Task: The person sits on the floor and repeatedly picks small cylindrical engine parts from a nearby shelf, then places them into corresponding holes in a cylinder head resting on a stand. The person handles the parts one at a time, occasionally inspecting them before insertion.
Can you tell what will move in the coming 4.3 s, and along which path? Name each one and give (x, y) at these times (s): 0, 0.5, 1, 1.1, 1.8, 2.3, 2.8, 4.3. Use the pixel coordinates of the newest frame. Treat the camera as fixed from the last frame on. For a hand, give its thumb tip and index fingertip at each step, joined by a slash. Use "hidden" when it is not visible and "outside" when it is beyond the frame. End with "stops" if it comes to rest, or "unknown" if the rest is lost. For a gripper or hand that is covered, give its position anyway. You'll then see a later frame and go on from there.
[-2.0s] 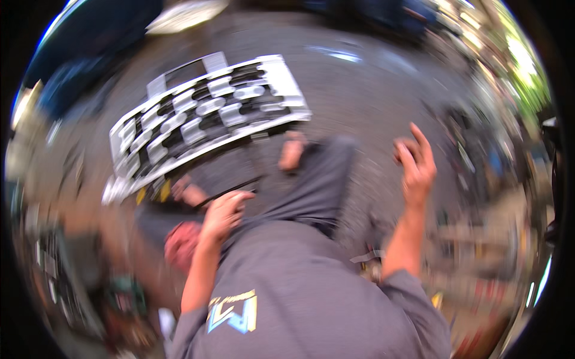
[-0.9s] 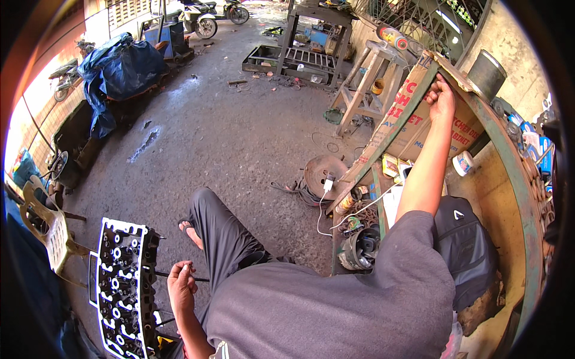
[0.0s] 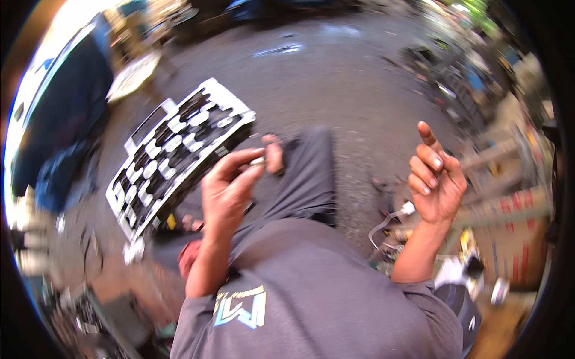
small cylindrical metal engine part: (258, 162) (208, 178) (212, 178) (204, 182) (162, 202) hidden hidden hidden
left hand: (257, 169)/(256, 155) (216, 189)/(204, 172) (214, 186)/(209, 179) (213, 182)/(216, 185) (166, 209)/(159, 204) (127, 190)/(128, 187) (137, 190)/(136, 187) (195, 187)/(199, 187)
right hand: (451, 157)/(424, 127) (260, 161)/(226, 161) (237, 181)/(221, 175) (233, 188)/(220, 175) (257, 132)/(250, 129) (306, 109)/(304, 106) (306, 110)/(304, 108) (382, 103)/(382, 95)

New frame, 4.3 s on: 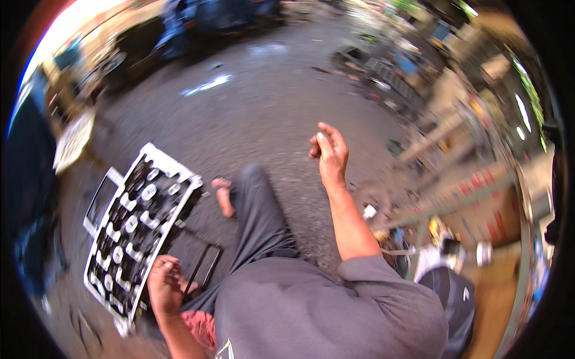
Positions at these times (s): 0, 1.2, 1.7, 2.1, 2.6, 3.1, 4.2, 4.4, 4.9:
small cylindrical metal engine part: hidden hidden hidden hidden (162, 305) (168, 300) (109, 300) (122, 326) (111, 290)
left hand: (167, 266)/(170, 264) (204, 251)/(209, 250) (223, 250)/(224, 249) (171, 304)/(162, 292) (169, 310)/(156, 304) (175, 303)/(165, 299) (110, 303)/(107, 302) (127, 326)/(124, 325) (115, 293)/(109, 291)
right hand: (324, 136)/(322, 127) (502, 178)/(501, 169) (406, 142)/(402, 129) (193, 249)/(173, 251) (186, 284)/(167, 291) (187, 292)/(172, 295) (240, 170)/(233, 168) (233, 183)/(227, 181) (234, 161)/(230, 153)

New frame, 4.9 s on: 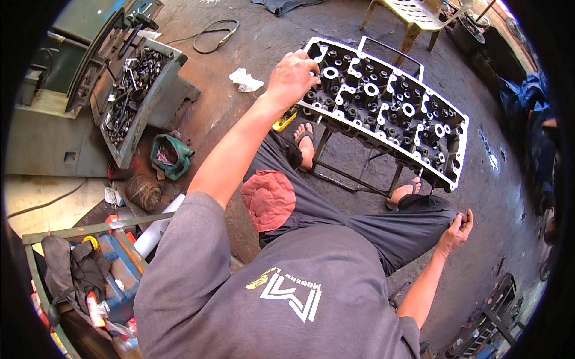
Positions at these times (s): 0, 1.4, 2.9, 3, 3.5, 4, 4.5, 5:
small cylindrical metal engine part: (317, 74) hidden (283, 161) (312, 151) (456, 189) (428, 122) hidden hidden
red cloth rag: (268, 199) (268, 199) (392, 180) (394, 180) (401, 180) (448, 182) hidden hidden
left hand: (315, 81)/(315, 72) (255, 89)/(255, 82) (278, 160)/(281, 154) (308, 155)/(310, 149) (458, 193)/(454, 187) (434, 131)/(423, 121) (443, 188)/(432, 185) (497, 70)/(490, 68)
right hand: (458, 215)/(464, 208) (415, 200)/(414, 190) (388, 181)/(393, 174) (388, 178)/(392, 173) (375, 195)/(380, 182) (447, 287)/(449, 277) (481, 320)/(476, 319) (538, 206)/(533, 208)

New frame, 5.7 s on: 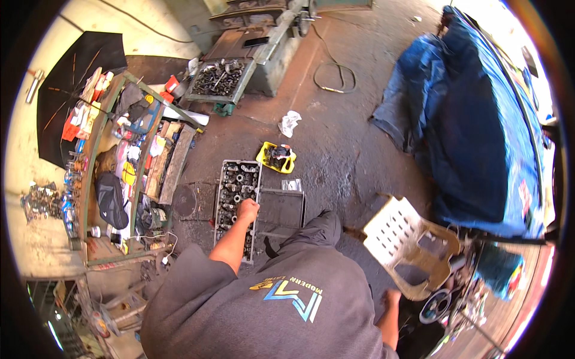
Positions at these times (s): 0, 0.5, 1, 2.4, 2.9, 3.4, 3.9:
left hand: (259, 206)/(256, 207) (300, 135)/(297, 138) (327, 80)/(323, 81) outside outside outside outside
right hand: (383, 294)/(383, 295) (427, 140)/(426, 142) (412, 153)/(412, 157) (431, 20)/(431, 21) outside/(418, 0) outside outside

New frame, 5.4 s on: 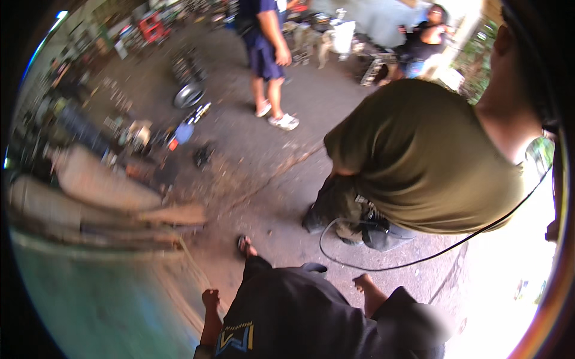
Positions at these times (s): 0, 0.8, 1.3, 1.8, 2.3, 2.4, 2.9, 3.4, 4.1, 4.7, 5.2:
left hand: (219, 291)/(217, 292) (174, 217)/(170, 218) (173, 174)/(172, 177) (191, 77)/(194, 77) (201, 77)/(204, 76) (202, 79)/(205, 79) (207, 75)/(211, 76) stops
right hand: (351, 280)/(354, 287) (277, 232)/(279, 238) (246, 131)/(247, 131) (213, 75)/(213, 73) (214, 73)/(217, 69) (213, 74)/(216, 69) (214, 76)/(215, 67) stops

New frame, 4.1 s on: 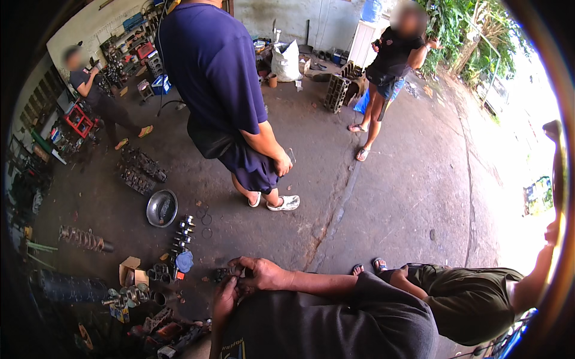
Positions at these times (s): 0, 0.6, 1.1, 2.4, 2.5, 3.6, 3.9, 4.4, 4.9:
left hand: (233, 278)/(238, 273) (230, 281)/(236, 278) (231, 281)/(238, 278) (236, 279)/(242, 277) (237, 279)/(243, 278) (236, 281)/(244, 280) (233, 282)/(242, 281) (232, 297)/(235, 293) (215, 322)/(218, 318)
right hand: (244, 282)/(232, 262) (243, 282)/(232, 265) (245, 281)/(234, 266) (243, 278)/(237, 268) (243, 278)/(237, 268) (245, 282)/(236, 270) (242, 283)/(234, 273) (252, 292)/(243, 285) (243, 319)/(233, 313)

